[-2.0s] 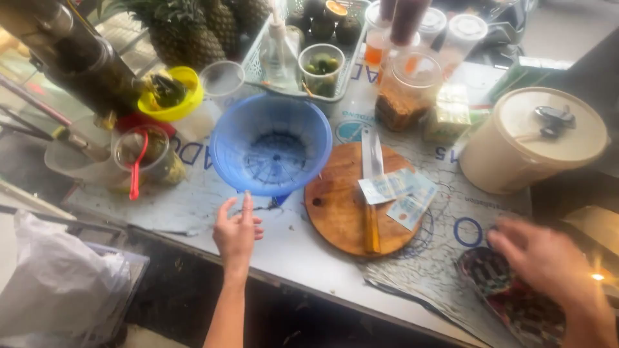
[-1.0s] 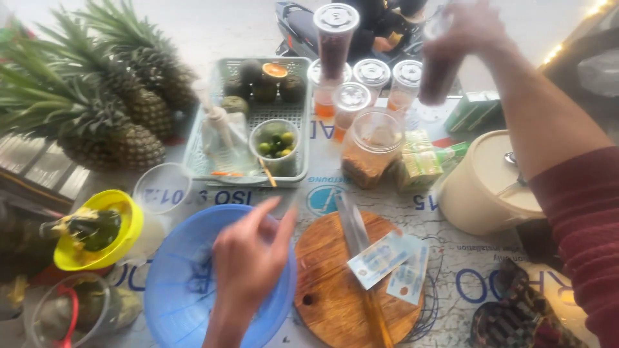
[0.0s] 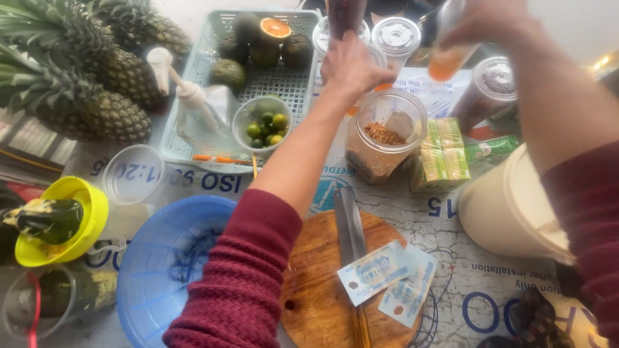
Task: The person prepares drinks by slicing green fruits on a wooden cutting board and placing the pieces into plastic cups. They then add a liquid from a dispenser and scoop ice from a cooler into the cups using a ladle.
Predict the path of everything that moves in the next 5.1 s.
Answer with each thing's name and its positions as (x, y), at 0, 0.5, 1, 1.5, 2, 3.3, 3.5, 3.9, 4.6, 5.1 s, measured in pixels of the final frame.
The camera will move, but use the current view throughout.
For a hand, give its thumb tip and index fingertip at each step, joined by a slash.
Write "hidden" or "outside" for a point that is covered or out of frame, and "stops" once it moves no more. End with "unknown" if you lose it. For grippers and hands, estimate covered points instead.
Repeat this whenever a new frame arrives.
blue plastic colander: (189, 276) (189, 276) (189, 276) (189, 276) (206, 316) outside stops
clear plastic cup with amber syrup: (364, 79) (268, 246) outside outside outside outside outside outside (137, 325) (127, 325)
clear plastic cup with amber syrup: (455, 43) (406, 160) outside outside outside (211, 328) (190, 298) (183, 270) stops
clear plastic lid: (368, 60) (262, 256) outside outside outside outside outside outside outside outside
clear plastic lid: (457, 17) (421, 125) outside outside outside (222, 304) (263, 227) (291, 213) stops
left hand: (396, 78)/(356, 54) (290, 318)/(252, 202) outside outside outside (255, 337)/(208, 299) (234, 300)/(181, 273) (215, 314)/(183, 309) (179, 325)/(130, 307) outside/(106, 341)
right hand: (443, 63)/(459, 23) (371, 212)/(380, 119) outside/(202, 342) outside outside/(334, 328) outside/(156, 325) (211, 284)/(218, 240) outside outside/(70, 340) (273, 123)/(265, 123)

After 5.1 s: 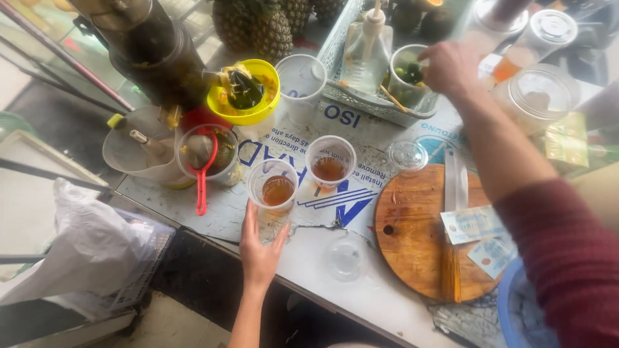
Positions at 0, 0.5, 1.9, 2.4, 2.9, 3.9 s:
knife with wooden handle: (454, 222) (454, 222) (454, 222) (454, 222) (453, 213) (433, 244)
handful of small green limes: hidden hidden (382, 199) (388, 218) (350, 254) (376, 237)
left hand: (288, 229)/(249, 200) (344, 224)/(339, 210) (385, 176)/(397, 171) (382, 185)/(406, 187) (362, 237)/(369, 228) (387, 232)/(390, 221)
right hand: (430, 67)/(417, 67) (400, 72)/(410, 76) (412, 63)/(415, 70) (399, 190)/(384, 173) (442, 265)/(466, 238) (433, 295)/(435, 266)

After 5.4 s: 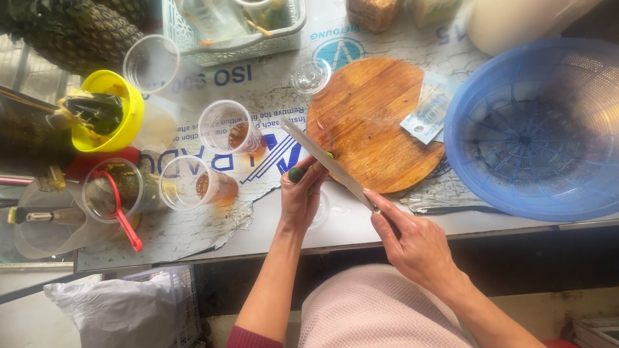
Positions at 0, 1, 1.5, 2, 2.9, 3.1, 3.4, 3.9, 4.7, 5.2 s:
knife with wooden handle: (339, 174) (346, 160) (343, 170) (337, 169) (337, 160) (339, 159) (358, 138) (387, 129) (335, 172) (336, 163)
handful of small green limes: (306, 173) (302, 175) (311, 174) (313, 179) (305, 164) (304, 161) (320, 159) (323, 142) (308, 186) (311, 176)
small green lime: hidden (306, 157) (320, 154) (324, 147) (330, 148) (331, 147) (345, 151) (360, 133) stops
left hand: (323, 167)/(318, 149) (296, 158)/(307, 150) (317, 161)/(313, 150) (316, 158)/(317, 142) (322, 159)/(324, 144) (325, 158)/(325, 143) (348, 156)/(342, 141) (320, 110)/(337, 131) (316, 165)/(321, 149) (319, 158)/(323, 144)
right hand: (373, 216)/(362, 191) (376, 205)/(365, 186) (374, 214)/(365, 187) (373, 217)/(366, 188) (378, 210)/(369, 182) (381, 210)/(372, 181) (385, 181)/(375, 158) (412, 163)/(404, 150) (376, 224)/(369, 195) (378, 216)/(370, 190)

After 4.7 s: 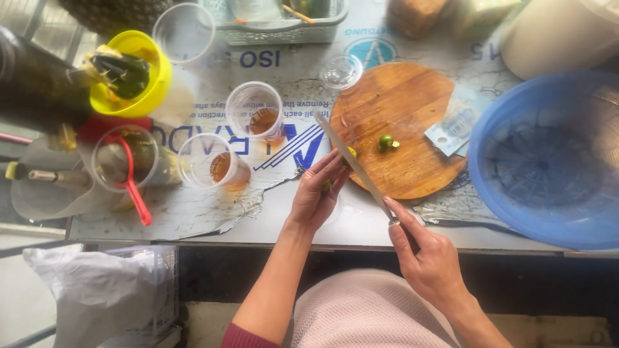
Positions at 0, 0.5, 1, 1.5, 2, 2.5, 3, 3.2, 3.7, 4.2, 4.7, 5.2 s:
knife with wooden handle: (360, 172) (360, 165) (363, 146) (425, 150) (406, 162) (369, 167) (364, 173) (361, 170) (370, 170) (375, 160) (401, 107) (420, 131)
handful of small green limes: (327, 183) (331, 173) (327, 153) hidden hidden hidden hidden hidden hidden hidden hidden hidden
small green lime: (349, 154) (350, 146) (358, 135) (371, 120) (374, 112) stops
small green lime: hidden hidden hidden hidden (330, 147) (347, 153) (345, 154) (349, 146) (352, 138) (363, 134) (375, 133) (360, 142)
left hand: (339, 163)/(344, 147) (343, 156)/(346, 142) (351, 146)/(352, 128) (376, 127)/(372, 110) (328, 140)/(331, 130) (337, 155)/(336, 145) (337, 159)/(340, 144) (337, 158)/(337, 140) (342, 149)/(341, 133) (354, 145)/(354, 130) (368, 139)/(367, 118) (359, 150)/(355, 143)
right hand: (393, 229)/(387, 200) (397, 221)/(390, 194) (401, 203)/(394, 174) (434, 173)/(424, 154) (418, 182)/(408, 164) (394, 220)/(385, 193) (392, 229)/(387, 199) (394, 230)/(389, 200) (405, 227)/(397, 198) (407, 212)/(400, 184) (415, 161)/(414, 135) (364, 159)/(369, 137)

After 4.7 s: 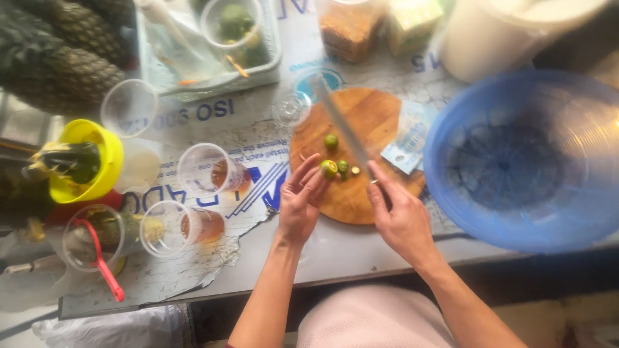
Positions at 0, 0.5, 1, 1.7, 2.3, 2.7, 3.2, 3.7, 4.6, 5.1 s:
knife with wooden handle: (350, 137) (377, 157) stops
small red strainer: (85, 246) (85, 246) (83, 247) (129, 241) (159, 232) (167, 224) (162, 230) (161, 228) (164, 225) (168, 222)
small green lime: (331, 142) (331, 142) (331, 142) (331, 142) (331, 142) (331, 142) (331, 142) (226, 162) hidden hidden
small green lime: (329, 168) (310, 184) (236, 241) (161, 239) (166, 215) (155, 222) (162, 216) hidden hidden hidden
small green lime: (316, 187) (316, 187) (316, 187) (316, 187) (316, 187) (316, 187) (316, 187) (316, 187) (291, 180) (166, 222)
left hand: (322, 176)/(319, 155) (306, 196)/(309, 183) (127, 261)/(98, 274) (128, 289)/(148, 279) (160, 269)/(173, 260) (158, 259)/(179, 250) (156, 262)/(175, 251) (155, 260)/(177, 253) (160, 257)/(186, 262) (166, 258)/(186, 253)
right hand: (371, 189)/(368, 163) (318, 199)/(317, 178) (238, 256)/(236, 225) (173, 251)/(145, 229) (169, 222)/(171, 213) (161, 228)/(160, 220) (157, 220)/(176, 215) (172, 225)/(198, 222) (295, 198)/(285, 182) (178, 232)/(166, 223)

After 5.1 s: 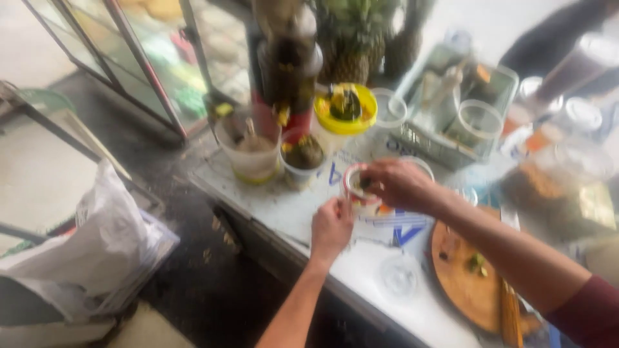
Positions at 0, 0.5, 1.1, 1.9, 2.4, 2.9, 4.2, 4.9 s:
small red strainer: (363, 182) (361, 183) (368, 187) (362, 180) (364, 176) (367, 175) (411, 172) (409, 171)
left hand: (349, 201)/(352, 210) (351, 201)/(355, 210) (357, 204)/(358, 210) (349, 203)/(355, 207) (349, 193)/(354, 211) (351, 193)/(355, 211) (403, 190)/(403, 196) (403, 189)/(402, 194)
right hand: (368, 193)/(365, 182) (359, 186)/(365, 185) (372, 183)/(380, 182) (365, 175)/(380, 184) (406, 165)/(401, 182) (473, 235)/(477, 226) (412, 170)/(414, 164) (409, 158)/(427, 172)

